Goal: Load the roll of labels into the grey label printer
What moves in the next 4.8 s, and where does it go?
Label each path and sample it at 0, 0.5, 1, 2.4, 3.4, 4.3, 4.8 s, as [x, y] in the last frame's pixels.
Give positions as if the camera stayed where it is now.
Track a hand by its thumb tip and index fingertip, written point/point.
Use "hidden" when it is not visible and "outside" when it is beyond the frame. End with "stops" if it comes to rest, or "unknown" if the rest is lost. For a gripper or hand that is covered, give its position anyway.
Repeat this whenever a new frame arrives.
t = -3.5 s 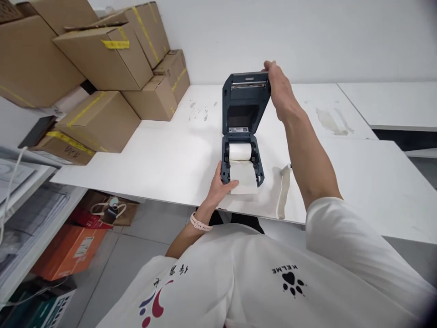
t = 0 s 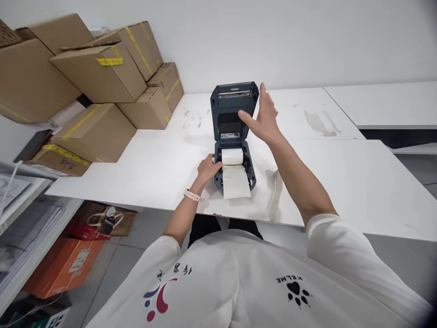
large white label roll: [232, 157] [230, 156] [277, 134] [271, 145] stops
small white label roll: [280, 171] [280, 171] [280, 171] [289, 179] [232, 164] stops
right hand: [241, 113]/[255, 84] [229, 166]/[224, 153] [272, 144]/[273, 122] [292, 180]/[274, 177] [234, 181]/[229, 175] [230, 180]/[226, 179] [256, 78]/[248, 74]

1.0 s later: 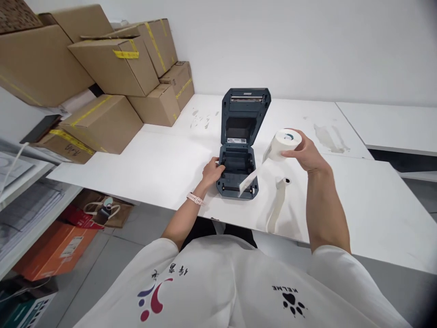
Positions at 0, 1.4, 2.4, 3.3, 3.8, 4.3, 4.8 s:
grey label printer: [240, 143] [237, 145] [237, 145] [237, 144] [236, 145] [237, 167] [237, 169]
large white label roll: [285, 144] [277, 155] stops
small white label roll: [284, 183] [291, 191] [236, 169] [235, 171] [236, 169] hidden hidden
left hand: [222, 167]/[221, 161] [223, 168]/[222, 162] [225, 168]/[223, 162] [232, 166]/[224, 158] [231, 166]/[223, 158] [223, 166]/[220, 161] [224, 177]/[216, 169]
right hand: [279, 154]/[283, 132] [296, 193]/[277, 187] [236, 187]/[231, 180] [232, 185]/[229, 184] [272, 86]/[264, 81] [247, 180]/[239, 176] [247, 183]/[239, 174]

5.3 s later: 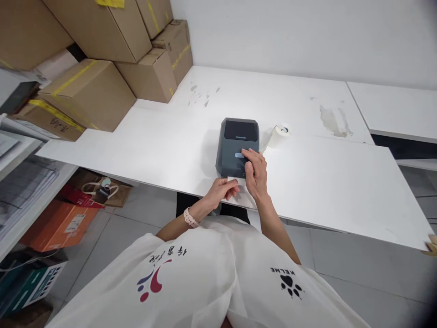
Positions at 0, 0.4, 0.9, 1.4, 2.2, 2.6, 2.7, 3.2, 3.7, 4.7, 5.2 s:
grey label printer: [238, 148] [238, 147] [241, 142] [242, 122] [241, 123] [241, 125] [241, 124] [242, 121] [240, 121] [241, 124] [243, 141]
large white label roll: [279, 136] [279, 136] [279, 136] [279, 136] [279, 136] [282, 135] [280, 136] [237, 136] [238, 144] stops
small white label roll: hidden hidden [237, 149] [236, 147] [285, 164] [288, 166] stops
left hand: [240, 181]/[239, 191] [229, 175]/[225, 191] [227, 149]/[222, 138] [221, 149]/[222, 131] [220, 149]/[221, 131] [222, 149]/[220, 131] [222, 149]/[220, 131] [221, 147]/[217, 131] [222, 147]/[218, 132] [232, 161]/[218, 147] [210, 152]/[208, 146]
right hand: [248, 164]/[240, 154] [242, 166]/[239, 157] [291, 134]/[301, 104] [243, 133]/[235, 130] [281, 171]/[281, 161] [277, 141]/[283, 127] [277, 134]/[278, 128] [238, 148]/[233, 133] [232, 162]/[228, 150] [281, 106]/[281, 91] [286, 119]/[262, 121]

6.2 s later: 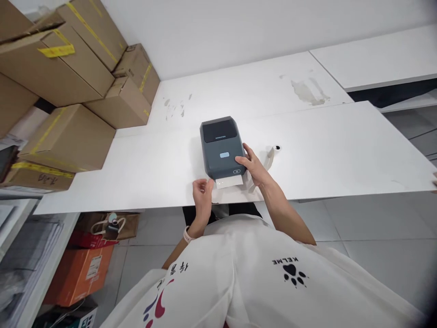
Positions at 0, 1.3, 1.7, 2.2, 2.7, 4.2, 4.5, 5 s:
grey label printer: [223, 148] [223, 148] [223, 148] [218, 128] stops
small white label roll: [276, 149] [276, 149] [276, 149] hidden hidden [272, 152] [225, 136] [219, 148]
left hand: [213, 176]/[211, 178] [202, 169]/[204, 157] [204, 170]/[202, 157] [205, 148]/[197, 139] [207, 153]/[207, 151] [206, 152]/[206, 147] [207, 152]/[208, 148] [211, 150]/[208, 147]
right hand: [235, 155]/[243, 143] [243, 151]/[242, 140] [241, 154]/[241, 139] [232, 59]/[234, 46] [210, 127]/[204, 115] [275, 156]/[268, 145] [228, 143]/[217, 135] [222, 160]/[216, 158]

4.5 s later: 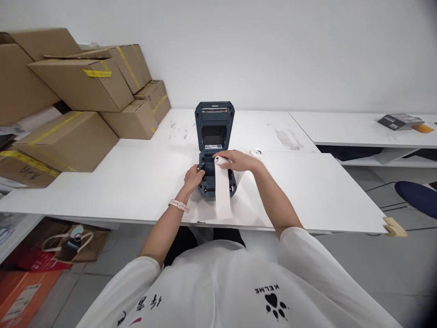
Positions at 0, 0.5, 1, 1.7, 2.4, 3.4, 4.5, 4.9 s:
grey label printer: [215, 150] [216, 151] [216, 151] [215, 150] [216, 171] [215, 171] [216, 155] [216, 151]
small white label roll: [221, 161] [213, 171] [213, 170] [215, 170] hidden hidden [215, 171] [215, 170]
left hand: [203, 172]/[204, 169] [206, 171]/[204, 168] [208, 170]/[204, 167] [215, 180]/[204, 169] [201, 173]/[197, 169] [218, 198]/[218, 207] [210, 172]/[202, 162] [204, 172]/[206, 166]
right hand: [222, 167]/[214, 159] [216, 180]/[210, 179] [217, 188]/[211, 184] [232, 153]/[231, 142] [223, 174]/[218, 163] [223, 176]/[223, 162] [235, 110]/[237, 100] [214, 158]/[208, 159]

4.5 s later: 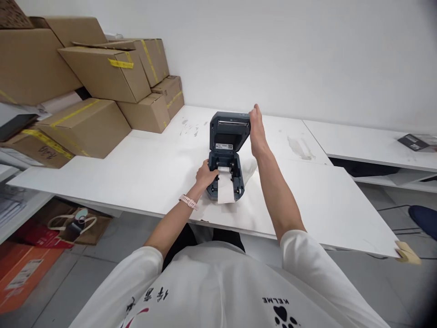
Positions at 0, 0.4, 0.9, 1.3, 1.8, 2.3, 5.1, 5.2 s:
grey label printer: [227, 155] [227, 151] [227, 149] [226, 150] [226, 151] [227, 151] [226, 170] [227, 170]
small white label roll: [224, 170] [224, 170] [232, 164] [263, 176] stops
left hand: [218, 171]/[211, 160] [212, 171]/[215, 164] [211, 171]/[214, 163] [210, 170]/[213, 162] [210, 171]/[213, 162] [210, 171]/[214, 163] [219, 180]/[211, 169] [216, 187]/[206, 178]
right hand: [254, 111]/[256, 101] [224, 157]/[218, 158] [232, 173]/[226, 164] [260, 182]/[262, 174] [264, 168]/[271, 157] unknown

